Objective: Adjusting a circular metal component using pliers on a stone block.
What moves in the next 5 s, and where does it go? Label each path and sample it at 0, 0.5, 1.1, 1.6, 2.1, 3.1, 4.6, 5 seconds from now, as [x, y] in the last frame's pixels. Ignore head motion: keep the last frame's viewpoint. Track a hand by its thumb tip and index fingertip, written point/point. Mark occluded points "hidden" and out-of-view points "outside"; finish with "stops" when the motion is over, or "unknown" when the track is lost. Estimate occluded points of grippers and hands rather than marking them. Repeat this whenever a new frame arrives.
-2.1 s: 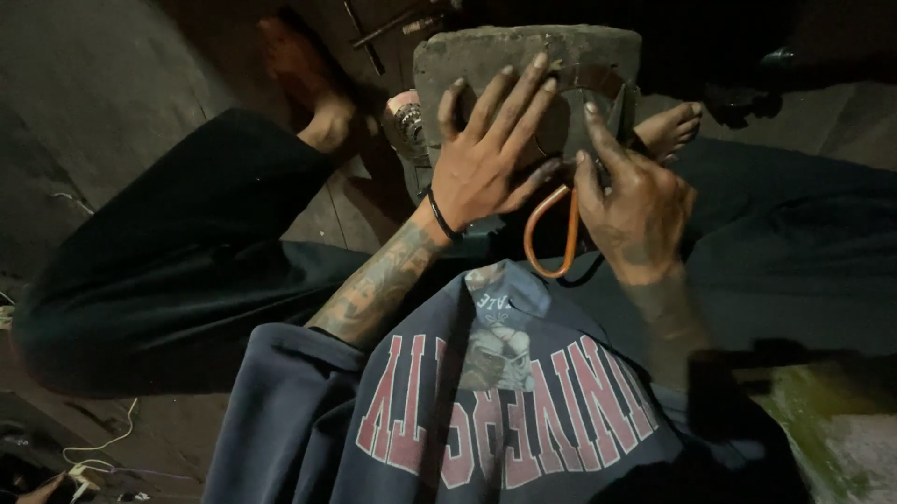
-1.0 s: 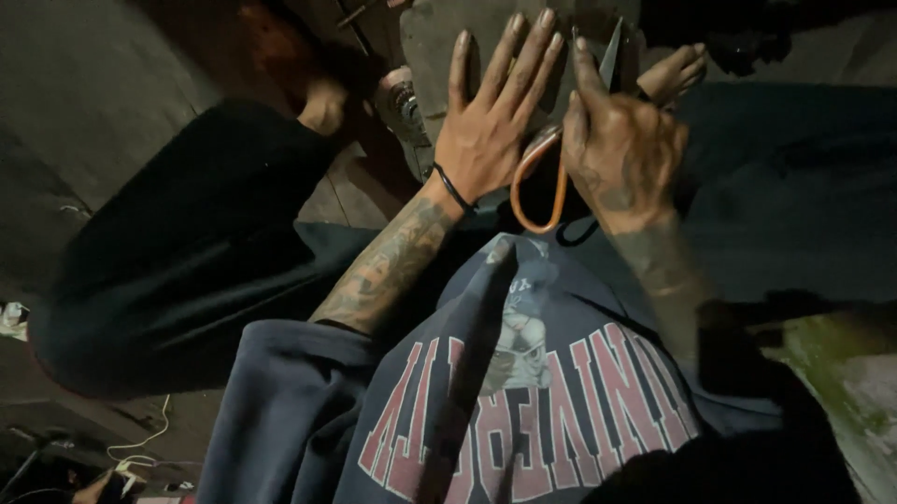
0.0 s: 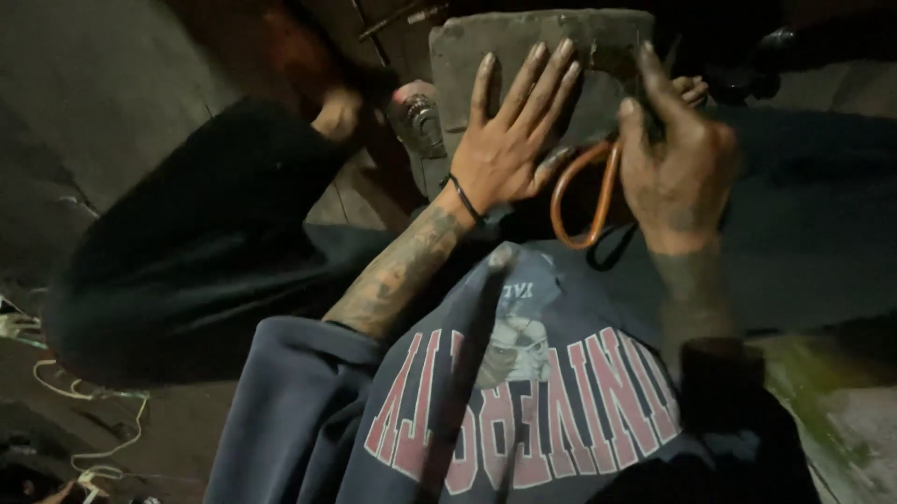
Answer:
orange-handled metal snips: [624, 141] [601, 140] [591, 137] [595, 138] [742, 160] [690, 183] [608, 136] [680, 150]
thin circular metal ring: [594, 104] [598, 92] [596, 92] [598, 92] [614, 110] [625, 125] [617, 93] [626, 111]
left hand: [580, 142]/[574, 67] [593, 134]/[583, 55] [594, 128]/[584, 54] [591, 134]/[589, 63] [600, 151]/[605, 69] [610, 170]/[601, 61] [607, 153]/[599, 63] [609, 174]/[614, 77]
right hand: [626, 112]/[636, 58] [610, 121]/[617, 71] [601, 118]/[611, 66] [599, 110]/[614, 54] [741, 131]/[775, 63] [697, 143]/[729, 80] [618, 111]/[628, 53] [682, 110]/[705, 48]

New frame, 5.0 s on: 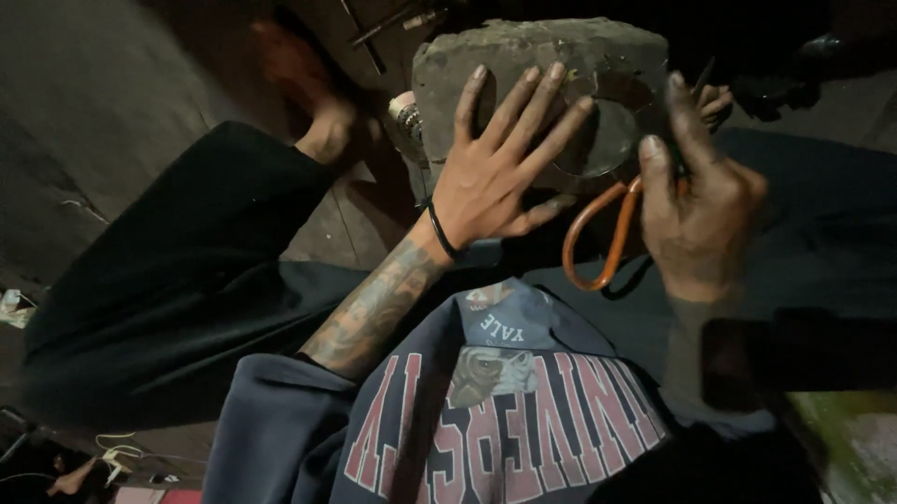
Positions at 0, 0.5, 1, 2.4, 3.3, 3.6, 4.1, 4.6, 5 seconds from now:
orange-handled metal snips: [646, 179] [629, 197] [624, 203] [614, 202] [602, 187] [595, 189] [587, 175] [659, 218] [660, 224]
left hand: [579, 198]/[584, 101] [585, 201]/[573, 98] [586, 201]/[582, 89] [577, 177]/[579, 87] [583, 183]/[579, 88] [583, 184]/[580, 92] [574, 180]/[578, 102] [571, 204]/[600, 103] [580, 210]/[570, 106]
right hand: [649, 139]/[671, 79] [636, 163]/[655, 104] [634, 171]/[661, 115] [624, 169]/[642, 113] [605, 159]/[613, 106] [602, 163]/[610, 108] [598, 142]/[609, 87] [668, 181]/[683, 131] [667, 189]/[689, 138]

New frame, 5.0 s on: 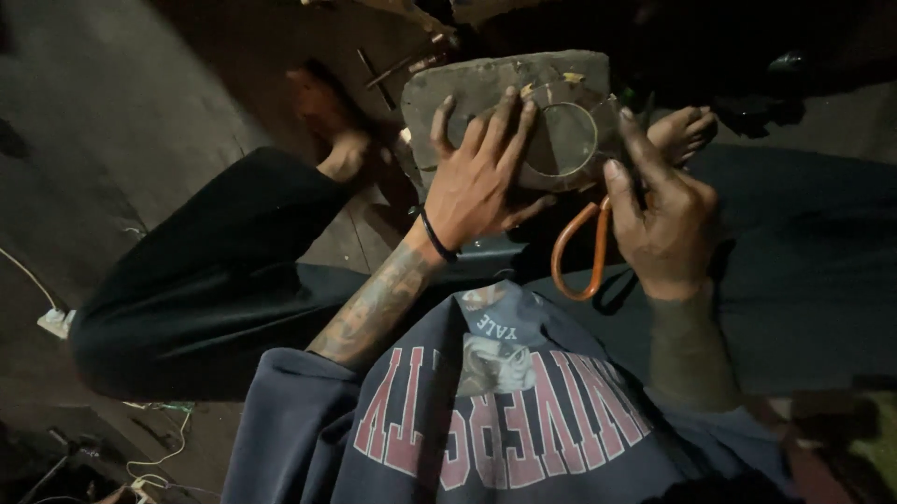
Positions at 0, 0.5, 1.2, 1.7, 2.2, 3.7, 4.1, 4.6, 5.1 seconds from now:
orange-handled metal snips: [612, 196] [588, 200] [558, 182] [554, 181] [552, 178] [549, 172] [547, 172] [542, 168] [544, 177]
thin circular metal ring: [561, 139] [559, 150] [552, 136] [549, 135] stops
left hand: [551, 200]/[528, 103] [553, 204]/[528, 111] [550, 183]/[530, 106] [550, 179]/[533, 102] [553, 180]/[535, 102] [553, 174]/[536, 99] [548, 171]/[534, 99] [545, 166]/[532, 102] [542, 166]/[534, 110]
right hand: [616, 165]/[625, 114] [590, 171]/[590, 124] [564, 154]/[562, 113] [559, 153]/[557, 112] [559, 151]/[557, 109] [556, 150]/[558, 105] [557, 150]/[557, 103] [550, 145]/[550, 100] [551, 144]/[550, 95]

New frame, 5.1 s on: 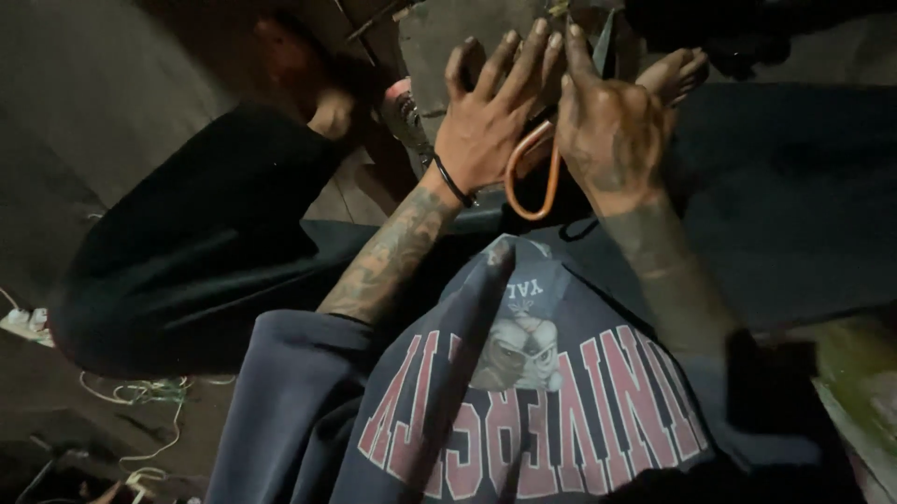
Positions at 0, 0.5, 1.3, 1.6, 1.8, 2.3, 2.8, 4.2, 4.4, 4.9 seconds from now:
orange-handled metal snips: [565, 116] [592, 98] [600, 116] [600, 112] [598, 110] [594, 104] [581, 101] [649, 124] [670, 114] [634, 119]
thin circular metal ring: [563, 64] [579, 59] [591, 59] [591, 56] [590, 54] [586, 52] [580, 52] [606, 49] [612, 60] [601, 57]
left hand: [561, 105]/[556, 39] [566, 128]/[566, 49] [589, 121]/[570, 26] [589, 117]/[572, 24] [589, 114]/[572, 23] [584, 109]/[571, 22] [580, 103]/[567, 25] [594, 119]/outside [588, 134]/[584, 3] [594, 123]/outside
right hand: [573, 79]/[576, 19] [601, 65]/[609, 6] [605, 86]/[607, 34] [604, 83]/[607, 31] [601, 82]/[604, 31] [599, 77]/[600, 29] [592, 71]/[594, 20] [656, 83]/[671, 26] [674, 72]/[695, 14] [639, 86]/[645, 23]

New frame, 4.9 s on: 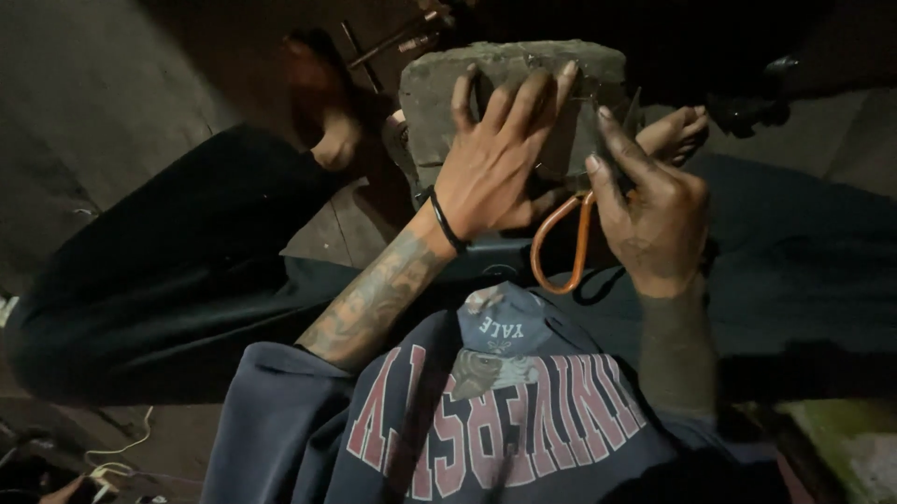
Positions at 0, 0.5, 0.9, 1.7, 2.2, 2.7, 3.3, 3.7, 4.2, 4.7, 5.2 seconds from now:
orange-handled metal snips: [594, 190] [576, 179] [571, 170] [570, 170] [560, 174] [564, 165] [566, 164] [593, 187] [589, 168] [578, 164] [655, 177]
thin circular metal ring: [570, 134] [572, 125] [566, 122] [567, 122] [563, 131] [570, 127] [579, 122] [584, 119] [588, 114] [579, 117] [599, 130]
left hand: [562, 187]/[561, 84] [564, 180]/[556, 95] [562, 172]/[554, 92] [562, 173]/[555, 95] [554, 173]/[550, 102] [552, 170]/[556, 100] [553, 175]/[557, 108] [574, 177]/[570, 86] [581, 170]/[575, 82] [573, 165]/[570, 90] [582, 183]/[579, 89]
right hand: [600, 163]/[605, 115] [581, 151]/[584, 108] [578, 144]/[578, 103] [578, 144]/[579, 103] [568, 139]/[572, 96] [575, 125]/[573, 84] [573, 132]/[579, 95] [598, 146]/[611, 94] [592, 142]/[602, 88] [589, 132]/[594, 78] [657, 133]/[673, 79]

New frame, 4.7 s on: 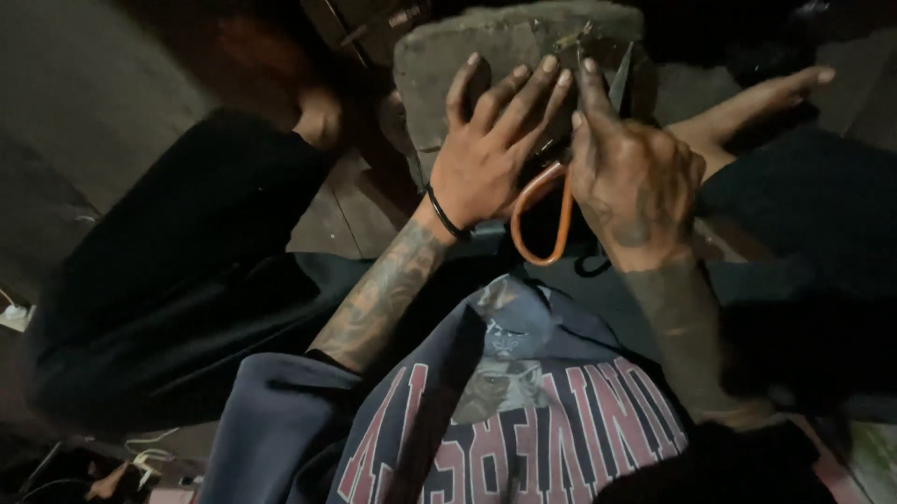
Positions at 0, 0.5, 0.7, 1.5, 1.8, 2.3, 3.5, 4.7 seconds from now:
orange-handled metal snips: [579, 154] [660, 168] [647, 176] [610, 163] [603, 156] [587, 157] [699, 191] [682, 190]
thin circular metal ring: [577, 102] [599, 117] [602, 110] [605, 101] [597, 94] [586, 101] [620, 129] [585, 113]
left hand: [573, 152]/[566, 75] [584, 171]/[575, 76] [582, 173]/[592, 55] [597, 164]/[582, 65] [594, 160]/[578, 60] [589, 161]/[576, 69] [601, 188]/[589, 72] [537, 185]/[583, 81]
right hand: [589, 118]/[591, 59] [661, 121]/[677, 61] [656, 137]/[674, 73] [612, 132]/[616, 81] [606, 122]/[608, 71] [598, 119]/[600, 63] [705, 145]/[730, 80] [686, 153]/[697, 95]

